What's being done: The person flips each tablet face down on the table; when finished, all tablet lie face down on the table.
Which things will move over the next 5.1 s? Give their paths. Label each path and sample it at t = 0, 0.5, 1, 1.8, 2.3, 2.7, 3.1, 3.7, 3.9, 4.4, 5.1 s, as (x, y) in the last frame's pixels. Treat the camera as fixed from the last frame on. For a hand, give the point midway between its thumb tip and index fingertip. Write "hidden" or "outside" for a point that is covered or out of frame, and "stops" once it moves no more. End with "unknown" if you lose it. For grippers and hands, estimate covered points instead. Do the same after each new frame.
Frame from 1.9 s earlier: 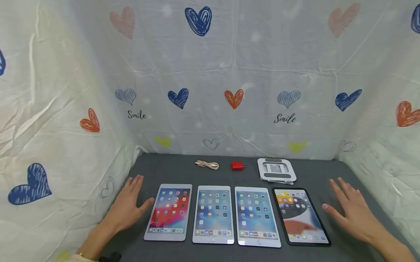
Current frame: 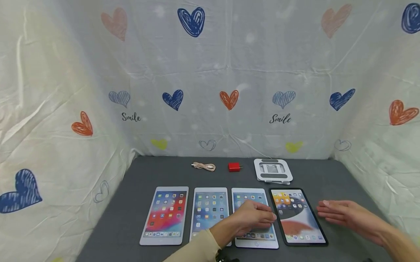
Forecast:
gray tablet with black bezel: (297, 215) (297, 215) (300, 214) (311, 210) (305, 206) (297, 206) (285, 206) (283, 210) (286, 211) (295, 213) (299, 215)
left hand: (273, 214) (279, 213) (282, 212) (288, 201) (298, 186) (292, 183) (275, 183) (265, 190) (267, 193) (275, 199) (277, 202)
right hand: (321, 206) (319, 209) (320, 208) (329, 195) (315, 186) (299, 184) (292, 188) (302, 200) (305, 202) (314, 203) (318, 203)

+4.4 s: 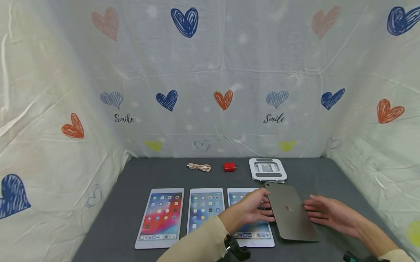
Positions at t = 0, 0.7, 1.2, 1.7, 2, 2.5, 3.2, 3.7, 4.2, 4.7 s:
gold tablet with blue wallpaper: (249, 216) (249, 216) (249, 216) (249, 216) (249, 216) (249, 216) (257, 215) (272, 213) (272, 211) (264, 209)
left hand: (271, 198) (273, 200) (256, 199) (228, 200) (223, 206) (225, 206) (232, 206) (247, 210) (249, 191) (253, 185)
right hand: (308, 200) (312, 200) (304, 199) (287, 200) (277, 203) (273, 207) (276, 202) (287, 200) (283, 194) (267, 190)

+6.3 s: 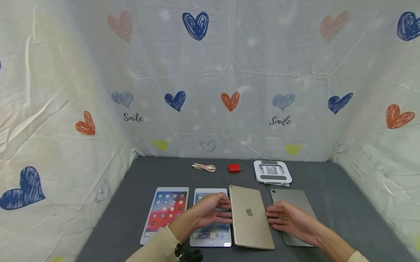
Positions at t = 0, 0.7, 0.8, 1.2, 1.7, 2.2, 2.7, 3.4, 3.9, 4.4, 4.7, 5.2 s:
gold tablet with blue wallpaper: (211, 216) (211, 216) (211, 216) (211, 216) (211, 216) (211, 216) (211, 216) (220, 215) (233, 214) (225, 212) (220, 211) (209, 211)
left hand: (228, 202) (235, 202) (235, 202) (228, 201) (196, 204) (187, 209) (188, 209) (197, 210) (213, 210) (220, 188) (214, 187) (197, 188)
right hand: (270, 207) (275, 206) (275, 207) (274, 208) (262, 204) (241, 204) (233, 207) (237, 204) (246, 200) (232, 195) (224, 195) (215, 198)

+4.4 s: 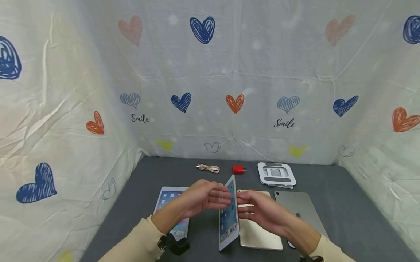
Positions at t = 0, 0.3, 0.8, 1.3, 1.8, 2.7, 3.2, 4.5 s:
gold tablet with blue wallpaper: (229, 212) (224, 211) (213, 211) (206, 214) (212, 216) stops
left hand: (224, 188) (218, 187) (202, 187) (189, 195) (192, 202) (184, 202) (156, 202) (152, 203)
right hand: (236, 196) (228, 195) (219, 198) (224, 210) (233, 208) (228, 203) (208, 199) (195, 202)

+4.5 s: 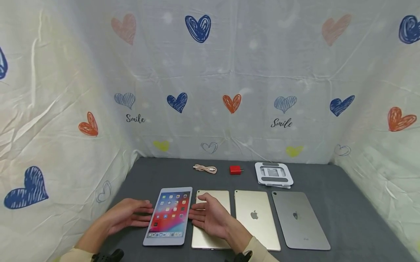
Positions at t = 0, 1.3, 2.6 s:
gold tablet with red wallpaper: (169, 215) (180, 209) (164, 214)
left hand: (148, 205) (176, 186) (145, 198)
right hand: (192, 203) (186, 191) (185, 205)

